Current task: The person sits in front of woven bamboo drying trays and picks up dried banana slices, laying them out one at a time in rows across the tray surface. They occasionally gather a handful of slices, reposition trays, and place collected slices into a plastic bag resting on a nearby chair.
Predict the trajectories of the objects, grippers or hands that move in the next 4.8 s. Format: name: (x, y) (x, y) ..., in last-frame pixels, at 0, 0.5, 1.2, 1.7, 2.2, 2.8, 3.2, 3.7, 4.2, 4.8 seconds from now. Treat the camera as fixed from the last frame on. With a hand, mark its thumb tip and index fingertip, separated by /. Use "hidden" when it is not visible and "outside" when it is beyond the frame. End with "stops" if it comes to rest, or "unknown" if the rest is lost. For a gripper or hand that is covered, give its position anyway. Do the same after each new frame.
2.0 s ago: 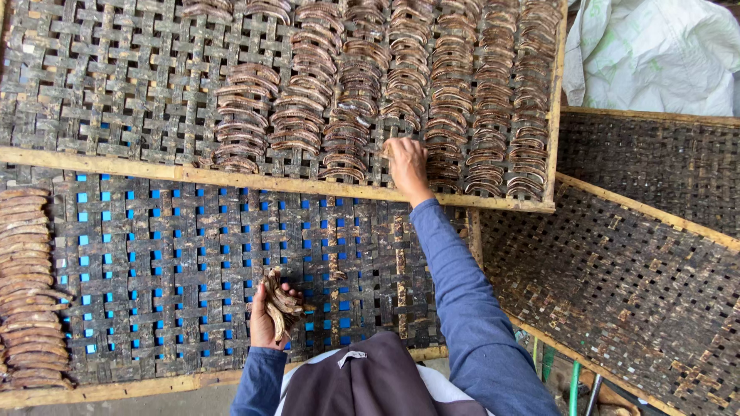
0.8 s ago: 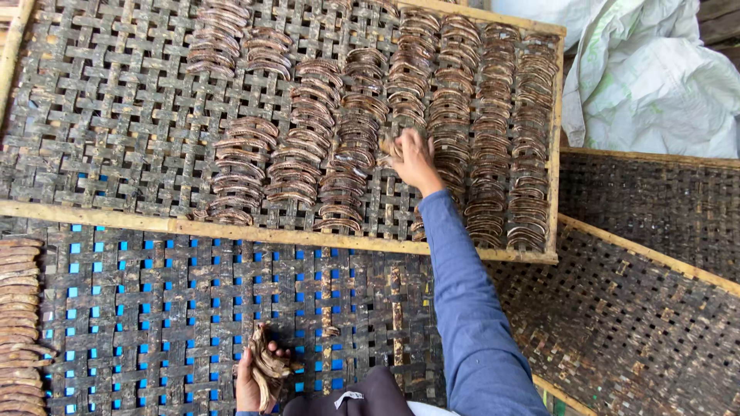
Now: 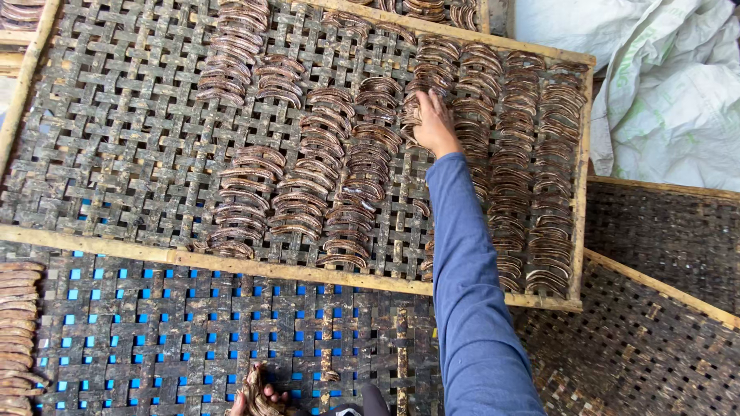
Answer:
bunch of pale brown dried banana slices: (261, 395) (263, 397) (269, 383) hidden hidden (270, 386) (303, 306) (280, 339) (283, 374) (254, 409)
handful of dried banana slices: (415, 118) (410, 137) (417, 159) (415, 98) (411, 114) (451, 202) hidden hidden hidden hidden
right hand: (416, 126)/(417, 88) (401, 156)/(418, 125) (412, 163)/(421, 149) (409, 104)/(419, 81) (403, 124)/(416, 98) (449, 189)/(439, 184) (290, 334)/(310, 306) (290, 337)/(294, 307) (321, 358)/(311, 340) (261, 382)/(251, 373)

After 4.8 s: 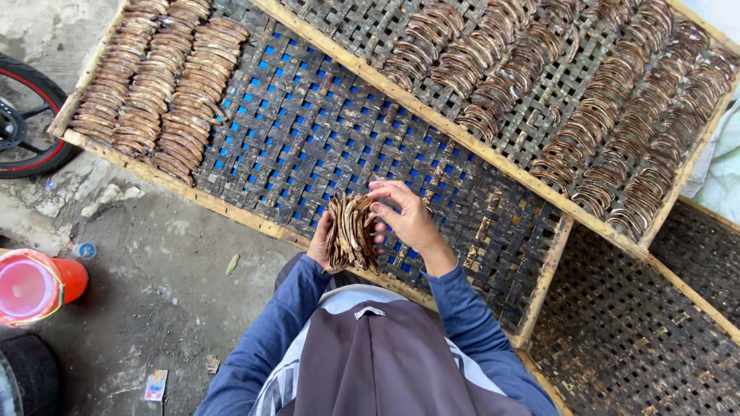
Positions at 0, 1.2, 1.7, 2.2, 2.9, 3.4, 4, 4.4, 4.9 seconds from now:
bunch of pale brown dried banana slices: (350, 231) (293, 224) (149, 218) (84, 149) (105, 72) outside outside outside outside
left hand: (323, 210)/(370, 209) (283, 213)/(308, 204) (166, 214)/(194, 203) (74, 143)/(127, 137) (49, 46)/(108, 61) (48, 33)/(84, 43) outside outside outside/(9, 39)
right hand: (374, 206)/(369, 196) (308, 209)/(308, 206) (164, 206)/(177, 185) (96, 179)/(117, 137) (137, 86)/(141, 79) outside outside outside outside

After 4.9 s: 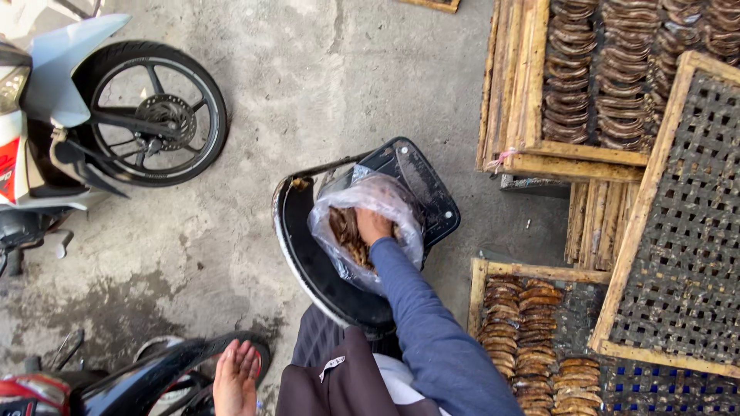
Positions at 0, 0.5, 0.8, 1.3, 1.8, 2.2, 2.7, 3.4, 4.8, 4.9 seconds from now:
bunch of pale brown dried banana slices: (351, 228) (361, 228) (371, 239) (371, 239) (371, 239) (371, 239) (371, 239) (371, 239) hidden hidden
left hand: (227, 349)/(235, 338) (228, 338)/(235, 326) (230, 328)/(237, 315) (303, 358)/(309, 348) (351, 367)/(352, 356) (435, 398)/(423, 381) (460, 381)/(452, 370) (533, 357)/(531, 349) (599, 269)/(594, 267) (587, 271)/(583, 273)
right hand: (353, 200)/(360, 181) (355, 184)/(356, 173) (369, 257)/(363, 246) (432, 398)/(433, 391) outside outside outside (731, 400)/(721, 386) outside outside

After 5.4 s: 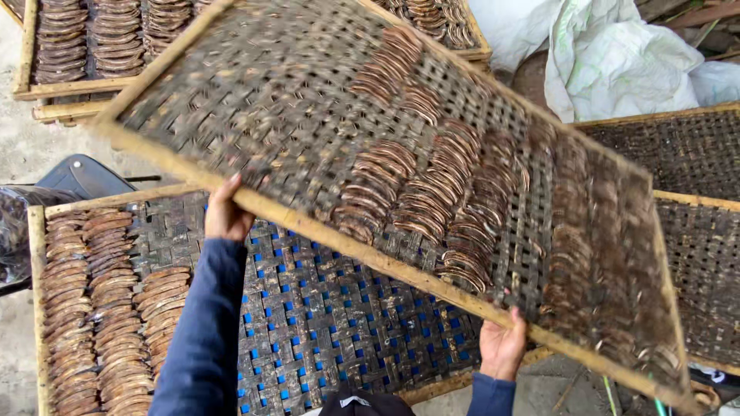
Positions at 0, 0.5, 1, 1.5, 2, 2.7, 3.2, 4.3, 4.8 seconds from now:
woven bamboo tray with dark banana slices: (422, 173) (419, 201) (424, 206) stops
bunch of reddish brown banana slices: (372, 191) (372, 191) (372, 191) (364, 203) (359, 208) (347, 214) (340, 219) (257, 277) (209, 322)
left hand: (235, 177)/(242, 172) (281, 165)/(272, 165) (293, 231)/(284, 218) (305, 290)/(302, 276) (312, 305)/(310, 294) (289, 325)/(288, 313) (276, 334)/(276, 323) (272, 281)/(311, 279) (236, 302)/(243, 286)
right hand: (517, 309)/(513, 298) (463, 315)/(452, 313) (428, 334)/(420, 339) (377, 176)/(400, 156) (374, 185)/(380, 182) (355, 203)/(365, 188) (348, 219)/(358, 203) (300, 260)/(297, 246) (276, 293)/(275, 281)

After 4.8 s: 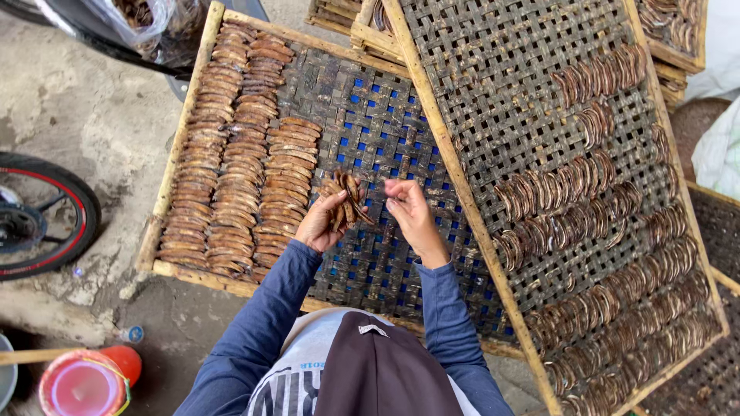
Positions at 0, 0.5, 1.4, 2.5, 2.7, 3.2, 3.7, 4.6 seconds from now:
bunch of reddish brown banana slices: (345, 199) (320, 204) (262, 162) (276, 136) (276, 132) (286, 124) (283, 113) (285, 127)
single dried banana slice: hidden (333, 197) (301, 124) (307, 131) hidden hidden hidden hidden
left hand: (341, 193)/(349, 182) (321, 189)/(328, 190) (267, 159)/(266, 156) (281, 135)/(276, 126) (288, 136)/(287, 128) (298, 124)/(294, 118) (294, 109)/(281, 105) (284, 110)/(288, 109)
right hand: (382, 205)/(388, 193) (331, 198)/(334, 194) (305, 117)/(305, 114) (321, 125)/(318, 117) (299, 130)/(294, 118) (294, 132)/(301, 105) (320, 119)/(320, 117) (299, 121)/(300, 112)

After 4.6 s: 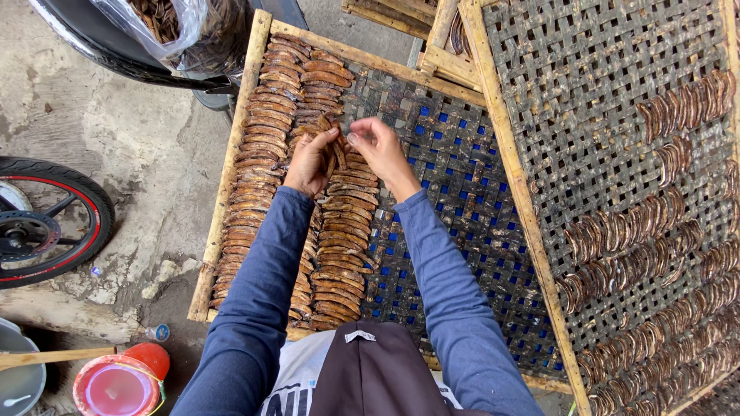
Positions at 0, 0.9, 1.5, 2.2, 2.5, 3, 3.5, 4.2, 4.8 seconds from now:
bunch of reddish brown banana slices: (327, 143) (328, 129) (324, 127) (315, 117) (314, 114) (327, 128) (344, 126) (304, 115) (331, 119)
single dried banana slice: hidden hidden hidden (351, 124) (349, 125) (362, 134) hidden hidden hidden
single dried banana slice: hidden hidden hidden hidden hidden hidden hidden (363, 111) (350, 122)
left hand: (331, 131)/(336, 129) (338, 132)/(329, 124) (341, 130)/(327, 118) (337, 119)/(328, 112) (334, 118)/(325, 111) (314, 110)/(336, 106) (345, 121)/(353, 108) (325, 112)/(317, 104) (340, 123)/(332, 113)
right hand: (347, 141)/(347, 130) (360, 136)/(358, 133) (367, 130)/(360, 121) (362, 133)/(362, 121) (365, 131)/(367, 124) (381, 126)/(379, 123) (349, 136)/(358, 127) (366, 123)/(368, 115) (355, 126)/(357, 116)

